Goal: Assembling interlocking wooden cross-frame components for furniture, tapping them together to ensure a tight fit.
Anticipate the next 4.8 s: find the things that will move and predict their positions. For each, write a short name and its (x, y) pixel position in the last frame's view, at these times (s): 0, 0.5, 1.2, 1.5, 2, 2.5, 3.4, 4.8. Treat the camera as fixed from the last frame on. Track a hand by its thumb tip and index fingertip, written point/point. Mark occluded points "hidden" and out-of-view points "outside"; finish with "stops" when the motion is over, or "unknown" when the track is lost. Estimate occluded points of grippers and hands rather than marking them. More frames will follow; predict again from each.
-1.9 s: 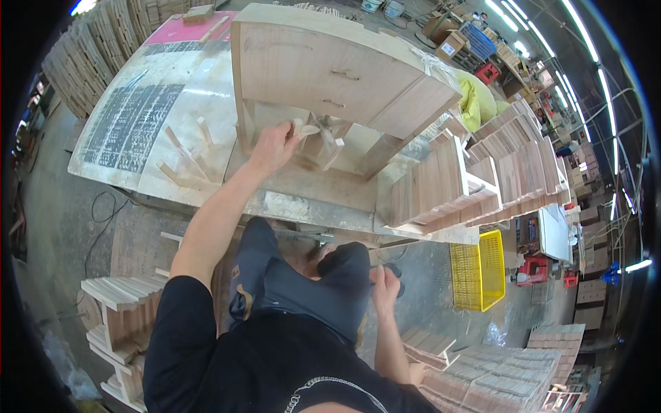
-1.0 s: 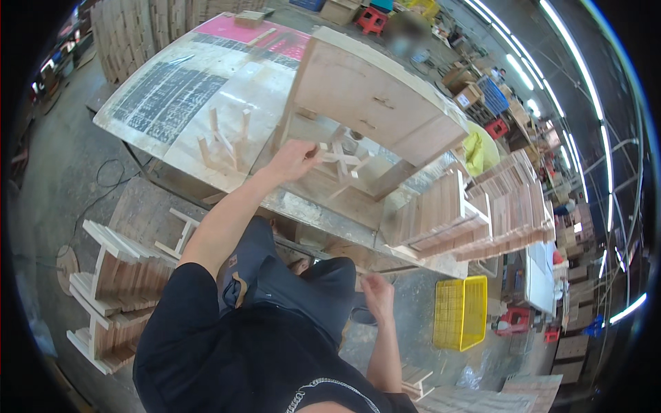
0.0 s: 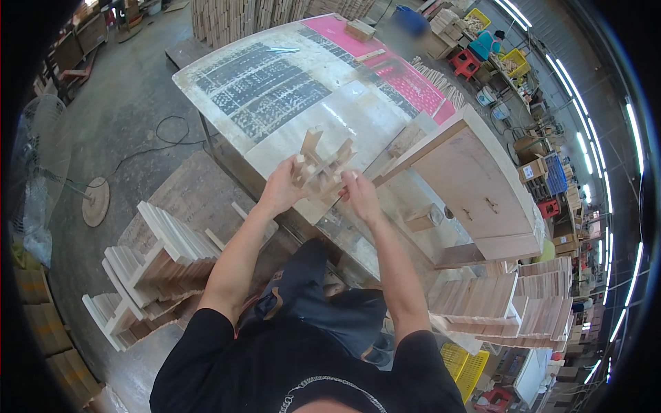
H-shaped wooden piece: (227, 225) (227, 225) (239, 225) (214, 224) (216, 215) (386, 302) (371, 274) (416, 213)
H-shaped wooden piece: hidden hidden (523, 325) (507, 301) (541, 307) (394, 288) (385, 280) (427, 221)
left hand: (309, 190)/(296, 158) (304, 186)/(297, 170) (255, 238)/(251, 226) (219, 234)/(215, 233) (245, 237)/(247, 225) (385, 321)/(390, 311) (384, 286)/(377, 284) (414, 211)/(404, 204)
right hand: (339, 179)/(344, 180) (326, 184)/(341, 177) (515, 344)/(521, 333) (505, 325)/(514, 309) (529, 327)/(535, 322) (392, 311)/(391, 303) (385, 297)/(381, 293) (407, 327)/(401, 326)

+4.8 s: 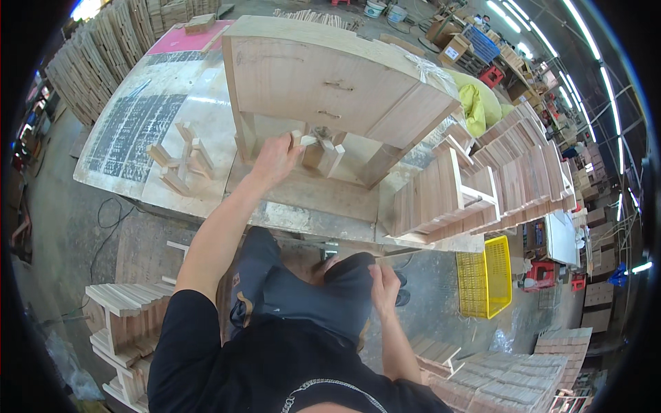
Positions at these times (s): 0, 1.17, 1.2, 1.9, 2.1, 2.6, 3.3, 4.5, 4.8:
H-shaped wooden piece: (318, 147) (292, 177) (290, 185) (179, 137) (189, 154) (190, 158) hidden hidden hidden
H-shaped wooden piece: (324, 148) (298, 179) (297, 189) (179, 134) (191, 154) (190, 159) hidden hidden hidden
H-shaped wooden piece: (182, 262) (182, 262) (182, 262) (182, 262) (182, 262) (182, 262) hidden (179, 253) (265, 289)
H-shaped wooden piece: hidden hidden hidden hidden hidden hidden (487, 201) (439, 258) (301, 263)
left hand: (302, 147)/(290, 147) (269, 178)/(264, 175) (269, 185)/(264, 183) (197, 196)/(162, 183) (207, 187)/(170, 174) (200, 180)/(177, 176) (182, 195)/(162, 189) (178, 264)/(177, 262) (244, 304)/(242, 295)
right hand: (377, 265)/(372, 266) (352, 260)/(350, 244) (353, 252)/(350, 233) (199, 120)/(201, 115) (202, 136)/(210, 136) (202, 132)/(212, 131) (497, 218)/(498, 208) (423, 273)/(433, 255) (308, 278)/(305, 265)

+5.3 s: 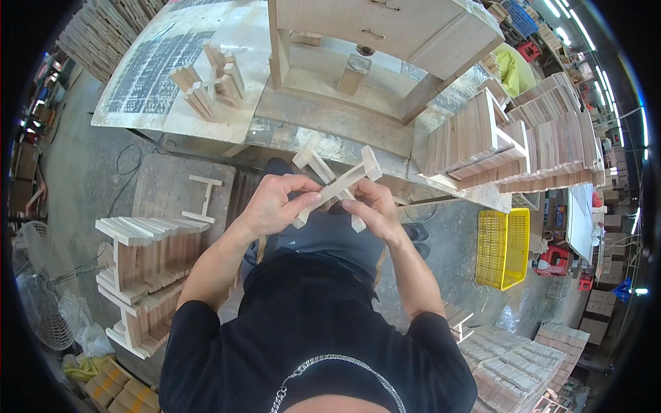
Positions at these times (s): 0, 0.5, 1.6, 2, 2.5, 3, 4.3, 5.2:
H-shaped wooden piece: (336, 187) (329, 158) (353, 64) (355, 65) (355, 69) (348, 79) (174, 59) (199, 80)
H-shaped wooden piece: (328, 180) (321, 167) (360, 78) (356, 77) (350, 75) (340, 89) (204, 54) (225, 78)
left hand: (315, 197)/(318, 191) (305, 177)/(311, 179) (337, 73)/(329, 69) (336, 72)/(327, 70) (328, 70)/(323, 65) (309, 92)/(303, 89) (227, 110)/(203, 101) (239, 118)/(200, 110)
right hand: (345, 203)/(339, 191) (336, 187)/(330, 180) (389, 81)/(374, 90) (402, 178)/(398, 181) (404, 208)/(399, 210) (390, 225)/(391, 224) (219, 18)/(230, 16) (233, 46)/(251, 54)

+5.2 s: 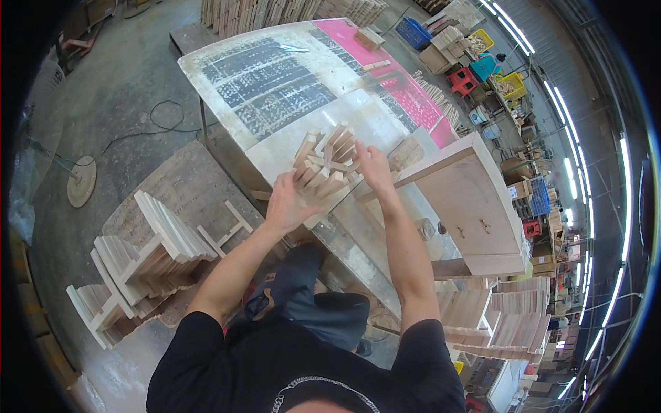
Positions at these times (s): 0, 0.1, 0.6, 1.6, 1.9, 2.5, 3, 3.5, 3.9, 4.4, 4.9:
H-shaped wooden piece: (227, 231) (227, 231) (227, 231) (225, 236) (227, 231) (289, 288) (382, 323) (374, 309) (387, 291) (418, 237) (419, 228)
H-shaped wooden piece: hidden hidden hidden (493, 317) (518, 326) (381, 298) (361, 305) (359, 298) (376, 283) (411, 238) (417, 230)
left hand: (319, 205)/(292, 169) (322, 202)/(293, 167) (316, 192)/(295, 167) (222, 237)/(220, 236) (221, 233)/(219, 232) (270, 288)/(275, 276) (350, 316)/(353, 311) (347, 303)/(347, 302) (362, 277)/(361, 281) (396, 236)/(392, 228) (405, 222)/(400, 217)
right hand: (357, 143)/(359, 157) (362, 141)/(357, 159) (370, 165)/(366, 173) (491, 328)/(493, 322) (505, 338)/(509, 335) (380, 323)/(382, 315) (360, 327)/(361, 316) (359, 315)/(358, 310) (380, 296)/(373, 295) (425, 246)/(410, 242) (440, 241)/(420, 234)

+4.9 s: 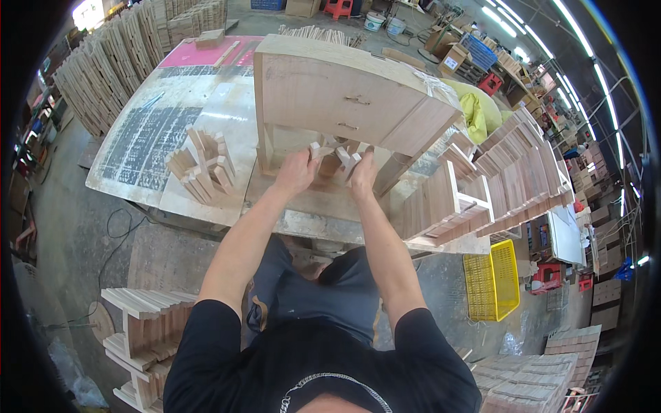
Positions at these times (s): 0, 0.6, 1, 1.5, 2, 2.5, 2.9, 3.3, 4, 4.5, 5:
H-shaped wooden piece: (333, 154) (328, 155) (329, 153) (325, 171) (241, 205) (190, 140) (211, 130) (211, 129) (213, 131) (214, 138) (211, 146)
H-shaped wooden piece: (340, 156) (335, 157) (337, 155) (327, 172) (239, 212) (187, 142) (211, 129) (209, 128) (213, 129) (213, 137) (210, 146)
left hand: (317, 159)/(312, 157) (313, 157)/(305, 155) (313, 155)/(306, 151) (295, 176)/(289, 173) (203, 215)/(216, 217) (156, 189)/(168, 192) (226, 188)/(189, 179) (225, 188)/(195, 181) stops
right hand: (371, 150)/(350, 157) (389, 255)/(380, 259) (377, 262)/(372, 266) (362, 267)/(363, 265) (284, 212)/(279, 195) (215, 119)/(217, 101) (223, 106)/(229, 102) (223, 107)/(237, 105) (228, 113)/(231, 107) (227, 119)/(234, 113) (230, 128)/(238, 122)

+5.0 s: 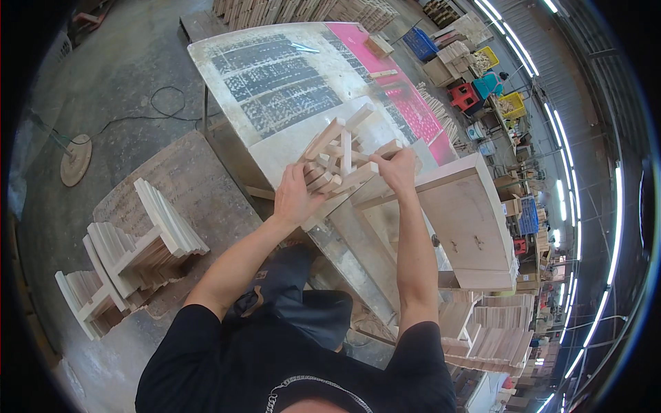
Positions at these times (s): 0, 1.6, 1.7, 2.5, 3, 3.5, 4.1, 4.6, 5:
nested stack of wooden cross-frames: (325, 171) (332, 168) (334, 169) (337, 166) (343, 140) (359, 133) (372, 124) (376, 132) (376, 132)
H-shaped wooden piece: (346, 153) (336, 163) (337, 164) hidden hidden hidden hidden hidden hidden
H-shaped wooden piece: (346, 152) (336, 162) (337, 162) hidden hidden hidden hidden hidden hidden
left hand: (323, 195)/(307, 167) (323, 202)/(296, 165) (329, 205)/(302, 165) (326, 197)/(304, 162) (333, 170)/(311, 142) (344, 158)/(327, 131) (362, 143)/(350, 118) (309, 282)/(313, 270) (129, 231)/(121, 226)
right hand: (376, 159)/(382, 159) (370, 151)/(378, 162) (371, 151)/(377, 164) (356, 217)/(364, 208) (354, 309)/(360, 303) (362, 329)/(365, 325) (374, 347)/(379, 344) (343, 321)/(343, 319) (357, 334)/(362, 336)

